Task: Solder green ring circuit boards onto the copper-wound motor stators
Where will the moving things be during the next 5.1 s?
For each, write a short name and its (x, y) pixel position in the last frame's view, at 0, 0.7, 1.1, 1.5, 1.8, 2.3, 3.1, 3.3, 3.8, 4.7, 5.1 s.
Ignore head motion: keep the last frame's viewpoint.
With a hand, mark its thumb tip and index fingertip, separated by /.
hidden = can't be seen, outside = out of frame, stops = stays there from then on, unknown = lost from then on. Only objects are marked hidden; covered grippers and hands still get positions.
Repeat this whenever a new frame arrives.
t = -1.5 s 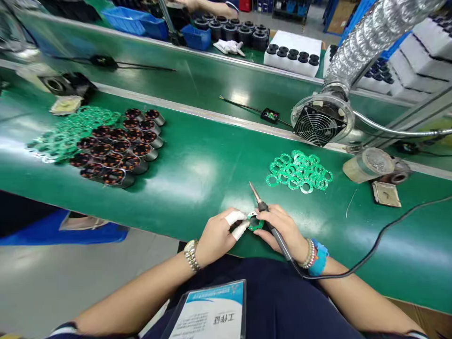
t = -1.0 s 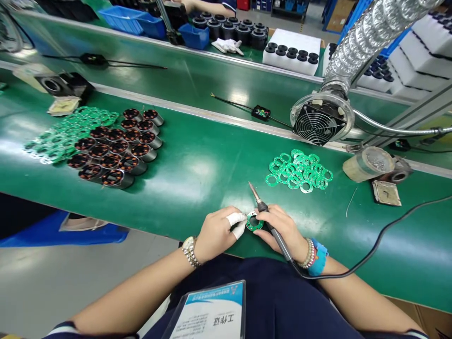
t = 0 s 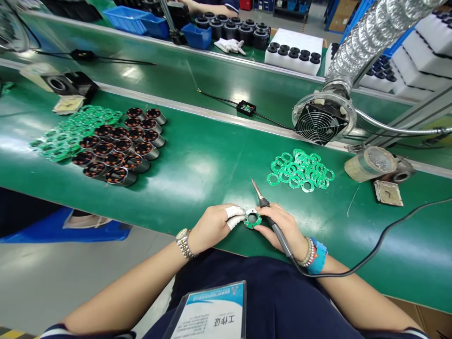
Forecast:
soldering iron: (276, 229) (277, 226) (278, 229) (274, 229) (274, 229) (275, 230) (274, 231) (274, 231) (274, 231) (275, 230) (310, 210)
left hand: (243, 217)/(245, 217) (247, 214)/(248, 209) (243, 223)/(247, 219) (245, 219)/(246, 224) (245, 218)/(246, 220) (244, 217)/(245, 218) (236, 226)/(250, 216) (244, 224)/(249, 220) (244, 221)/(246, 222) (243, 211)/(245, 210) (260, 230)/(259, 213)
right hand: (258, 227)/(255, 216) (259, 223)/(256, 212) (261, 230)/(259, 215) (258, 228)/(255, 217) (257, 228)/(255, 218) (257, 228)/(254, 218) (257, 228)/(254, 219) (257, 228)/(255, 220) (257, 228)/(254, 220) (257, 229)/(255, 217) (295, 202)/(289, 197)

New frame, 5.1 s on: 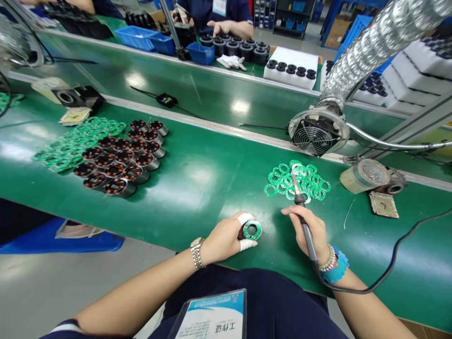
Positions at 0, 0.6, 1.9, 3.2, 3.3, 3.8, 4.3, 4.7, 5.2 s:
soldering iron: (305, 224) (298, 204) (286, 236) (277, 234) (275, 234) (274, 246) (313, 243) stops
stator with green ring board: (251, 231) (261, 118) (207, 118) stops
copper-wound stator: (155, 149) (155, 149) (203, 172) (242, 234) (242, 234) (247, 243) (248, 234) stops
green ring circuit board: hidden hidden (273, 225) (262, 228) (262, 228) (266, 228) (270, 227) stops
left hand: (256, 244)/(256, 225) (263, 130)/(257, 123) (203, 179)/(200, 176) (237, 251)/(239, 218) (243, 250)/(243, 221) (249, 253)/(258, 236) (253, 243)/(259, 225) stops
right hand: (291, 216)/(285, 211) (289, 201)/(286, 192) (273, 234)/(271, 222) (262, 233)/(261, 222) (262, 232)/(259, 223) (264, 238)/(255, 237) (296, 237)/(291, 232) (291, 239)/(287, 236) (292, 239)/(287, 236)

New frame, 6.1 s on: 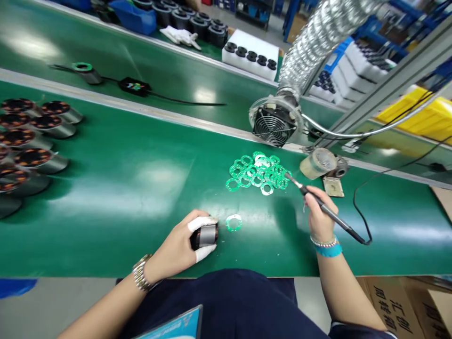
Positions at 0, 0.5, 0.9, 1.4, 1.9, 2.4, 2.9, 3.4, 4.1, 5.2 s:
soldering iron: (322, 204) (370, 204) (361, 209) (284, 227) (262, 224) (255, 213) (231, 227) (235, 226) (247, 216) (235, 232)
copper-wound stator: (206, 235) (205, 236) (206, 235) (206, 232) (216, 229) stops
green ring circuit board: (234, 222) (234, 222) (234, 222) (234, 222) (241, 218) (239, 212) (220, 228) stops
left hand: (214, 241)/(219, 223) (213, 242)/(217, 223) (214, 244)/(217, 225) (214, 241)/(217, 221) (222, 240)/(220, 219) (224, 241)/(219, 220) (217, 239)/(209, 224) (218, 240)/(210, 224) (213, 241)/(216, 233) (214, 230)/(211, 230)
right hand: (309, 195)/(307, 188) (366, 195)/(362, 189) (350, 199)/(349, 194) (271, 222)/(266, 215) (240, 224)/(245, 209) (232, 225)/(237, 204) (210, 247)/(205, 223) (213, 247)/(210, 221) (228, 224)/(227, 209) (219, 236)/(211, 223)

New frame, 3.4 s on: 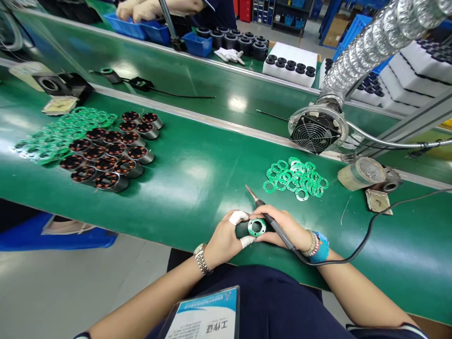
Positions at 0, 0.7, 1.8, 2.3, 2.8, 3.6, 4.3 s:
soldering iron: (275, 226) (285, 219) (275, 231) (266, 231) (275, 241) (300, 237) (302, 236)
left hand: (255, 236)/(249, 221) (252, 237)/(255, 230) (255, 227)/(251, 226) (252, 224)/(249, 224) (250, 225)/(246, 226) stops
right hand: (254, 242)/(253, 218) (267, 223)/(267, 209) (260, 233)/(255, 220) (256, 223)/(249, 214) (261, 236)/(254, 227) (278, 234)/(270, 230) (281, 231)/(273, 223)

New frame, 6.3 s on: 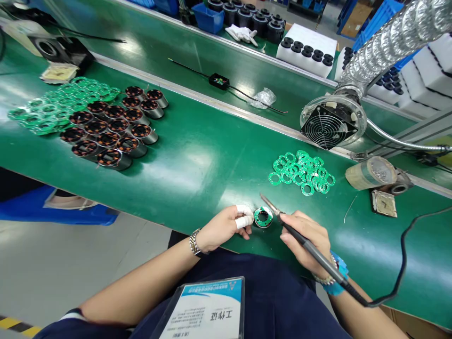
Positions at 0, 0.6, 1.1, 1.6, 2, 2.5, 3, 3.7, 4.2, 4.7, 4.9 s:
soldering iron: (302, 240) (312, 238) (312, 243) (314, 247) (283, 225) (285, 226) (280, 228) (282, 227) (279, 229) (274, 235) (302, 237)
left hand: (257, 220)/(252, 224) (256, 220)/(252, 223) (256, 221)/(252, 225) (255, 222)/(252, 225) (255, 222)/(252, 224) (257, 230)/(257, 231) (263, 224)/(257, 224) (258, 222)/(254, 223) stops
right hand: (283, 233)/(277, 221) (287, 230)/(278, 227) (286, 233)/(277, 231) (289, 237)/(280, 232) (270, 224)/(261, 215) (267, 225)/(264, 210) (267, 219)/(260, 213) (265, 219)/(262, 209) (264, 219)/(259, 210) (265, 223)/(257, 212) (280, 225)/(275, 218)

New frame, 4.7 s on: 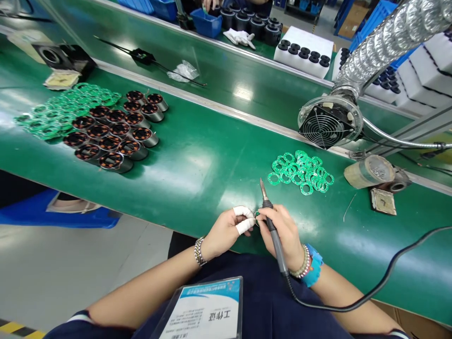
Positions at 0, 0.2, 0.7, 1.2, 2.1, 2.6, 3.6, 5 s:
soldering iron: (274, 234) (301, 235) (311, 243) (313, 244) (286, 227) stops
left hand: (258, 222)/(254, 223) (258, 223)/(253, 223) (256, 222)/(252, 223) (255, 222)/(252, 223) (255, 225)/(253, 227) (247, 228)/(252, 224) (260, 224)/(254, 228) (246, 217)/(250, 212)
right hand: (264, 222)/(257, 212) (280, 224)/(274, 217) (289, 237)/(280, 232) (290, 236)/(283, 229) (265, 228)/(266, 211) stops

